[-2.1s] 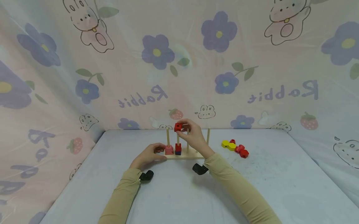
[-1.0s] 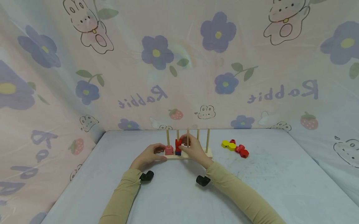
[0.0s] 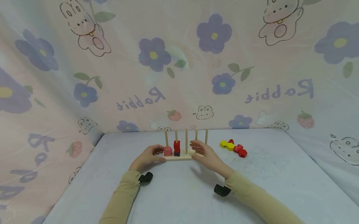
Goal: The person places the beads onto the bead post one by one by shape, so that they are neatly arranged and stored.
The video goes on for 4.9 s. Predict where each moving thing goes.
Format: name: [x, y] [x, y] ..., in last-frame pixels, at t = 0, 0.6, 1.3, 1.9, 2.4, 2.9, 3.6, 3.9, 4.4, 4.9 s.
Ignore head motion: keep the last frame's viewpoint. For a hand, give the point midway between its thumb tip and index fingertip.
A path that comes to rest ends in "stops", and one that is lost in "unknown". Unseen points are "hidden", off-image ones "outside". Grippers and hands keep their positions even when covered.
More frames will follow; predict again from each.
large red round bead: [242, 153] [242, 153] [242, 153] [243, 153] [241, 154] [234, 135] [202, 121] [191, 125] [185, 127] [186, 126]
right hand: [193, 150] [233, 141] [247, 151] [246, 155] [244, 155] [237, 135] [204, 121] [193, 125] [186, 127] [187, 125]

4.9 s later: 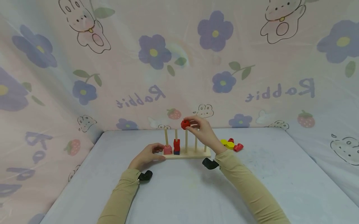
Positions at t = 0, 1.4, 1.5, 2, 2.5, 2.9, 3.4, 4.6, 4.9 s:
large red round bead: [186, 124] [186, 149] stops
yellow bead: [224, 142] [224, 142] [224, 142] [224, 142] [224, 142] [224, 142] [223, 143] [221, 138] [220, 121]
right hand: [187, 124] [190, 148] [190, 149] [198, 148] [226, 147] [227, 142] [225, 141] [222, 138] [221, 122]

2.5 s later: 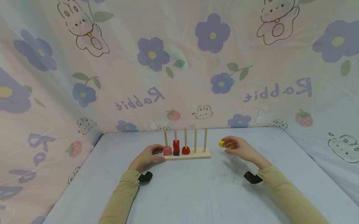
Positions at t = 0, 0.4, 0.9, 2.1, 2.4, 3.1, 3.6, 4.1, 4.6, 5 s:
yellow bead: [222, 143] [222, 143] [222, 143] [220, 138] [219, 122] [191, 121] [185, 126] [185, 125] [185, 130] [186, 141]
right hand: [225, 147] [226, 142] [224, 141] [221, 138] [220, 122] [193, 120] [186, 125] [186, 125] [186, 131] [189, 138]

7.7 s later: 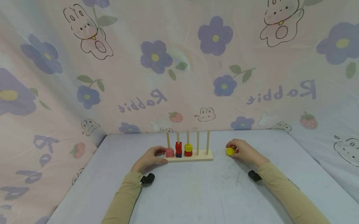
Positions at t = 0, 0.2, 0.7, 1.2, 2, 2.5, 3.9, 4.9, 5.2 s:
yellow bead: [230, 151] [230, 149] [217, 118] [189, 127] [188, 129] [188, 134] [189, 142] stops
right hand: [231, 153] [231, 150] [217, 120] [188, 127] [186, 130] [188, 132] [216, 148] [241, 154] [240, 155]

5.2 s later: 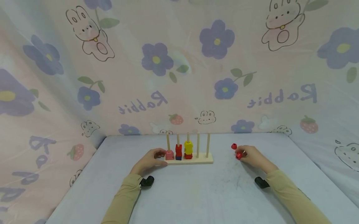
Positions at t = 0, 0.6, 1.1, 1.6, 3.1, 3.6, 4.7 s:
small red bead: [238, 156] [233, 146] [220, 131] [204, 128] [198, 155] stops
right hand: [240, 158] [233, 148] [222, 132] [206, 129] [200, 156] [204, 154] [243, 148]

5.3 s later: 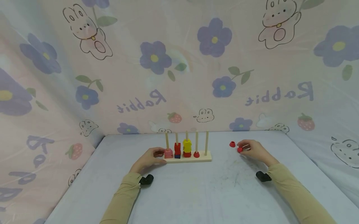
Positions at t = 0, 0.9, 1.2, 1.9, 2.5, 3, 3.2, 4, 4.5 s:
small red bead: [240, 150] [225, 127] [213, 122] [200, 129] [198, 132] [198, 147] [198, 151] stops
right hand: [241, 150] [226, 128] [215, 123] [201, 129] [199, 134] [199, 149] [200, 152] [230, 139] [235, 142]

